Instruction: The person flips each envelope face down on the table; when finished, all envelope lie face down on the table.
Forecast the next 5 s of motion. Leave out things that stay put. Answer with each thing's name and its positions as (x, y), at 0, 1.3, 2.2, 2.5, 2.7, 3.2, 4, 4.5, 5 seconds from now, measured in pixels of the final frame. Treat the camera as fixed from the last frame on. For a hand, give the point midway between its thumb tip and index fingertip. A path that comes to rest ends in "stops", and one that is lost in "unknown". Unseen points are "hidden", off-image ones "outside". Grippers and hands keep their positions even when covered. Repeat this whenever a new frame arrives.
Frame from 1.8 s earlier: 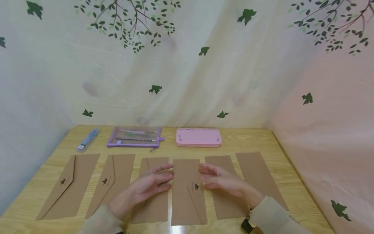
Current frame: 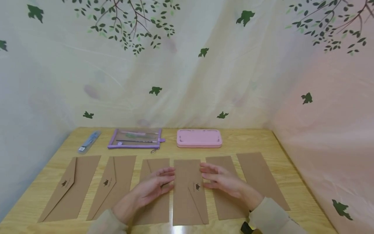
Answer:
left hand: (175, 173) (174, 169) (174, 169) (174, 169) (175, 169) (175, 169) (179, 173) (182, 174) (183, 174)
right hand: (202, 169) (202, 169) (202, 169) (202, 169) (202, 169) (202, 169) (189, 176) stops

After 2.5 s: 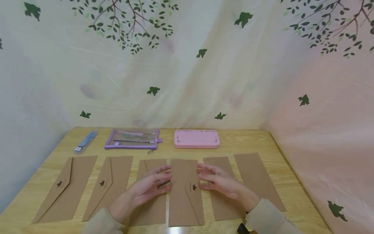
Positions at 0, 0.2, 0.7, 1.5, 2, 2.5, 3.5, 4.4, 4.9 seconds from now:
left hand: (171, 170) (172, 169) (172, 170) (176, 174) (179, 175) (180, 175) (182, 176) (177, 174) (174, 172)
right hand: (199, 170) (199, 170) (199, 170) (186, 177) (184, 177) (184, 177) (187, 174) (193, 175) (195, 174)

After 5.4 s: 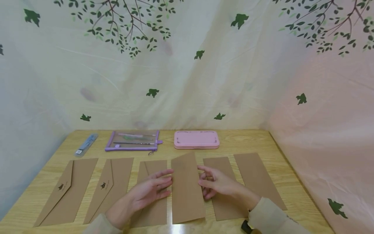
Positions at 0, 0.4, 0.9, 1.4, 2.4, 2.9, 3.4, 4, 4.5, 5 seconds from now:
left hand: (172, 174) (171, 174) (171, 174) (171, 173) (148, 172) (135, 173) stops
right hand: (198, 174) (198, 174) (200, 174) (200, 174) (194, 161) (170, 164) (167, 171) (166, 173) (163, 175) (163, 174)

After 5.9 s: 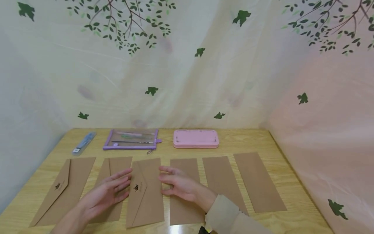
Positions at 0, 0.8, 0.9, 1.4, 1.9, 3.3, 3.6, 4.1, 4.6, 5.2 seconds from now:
brown paper envelope: (146, 192) (146, 191) (146, 191) (145, 191) (145, 190) (147, 187) (147, 187) stops

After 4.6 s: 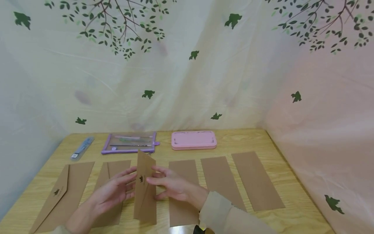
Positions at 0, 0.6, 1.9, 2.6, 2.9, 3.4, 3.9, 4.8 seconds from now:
left hand: (139, 170) (143, 172) (141, 174) (137, 173) (135, 173) (134, 174) (132, 174) (131, 173)
right hand: (150, 173) (146, 171) (149, 171) (158, 169) (162, 169) (166, 170) (165, 170) (161, 172)

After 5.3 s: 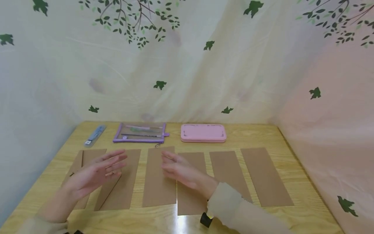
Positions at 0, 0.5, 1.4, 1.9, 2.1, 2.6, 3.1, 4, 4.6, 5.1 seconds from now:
brown paper envelope: (120, 179) (120, 179) (120, 179) (115, 179) (115, 179) (115, 179) (114, 179) (115, 178) (114, 176) (112, 175)
left hand: (121, 155) (111, 161) (112, 165) (109, 163) (109, 164) (109, 163) (108, 162) (108, 161) (101, 158) (104, 157)
right hand: (162, 159) (144, 160) (130, 169) (130, 169) (130, 170) (130, 169) (129, 169) (130, 167) (128, 167) (124, 166)

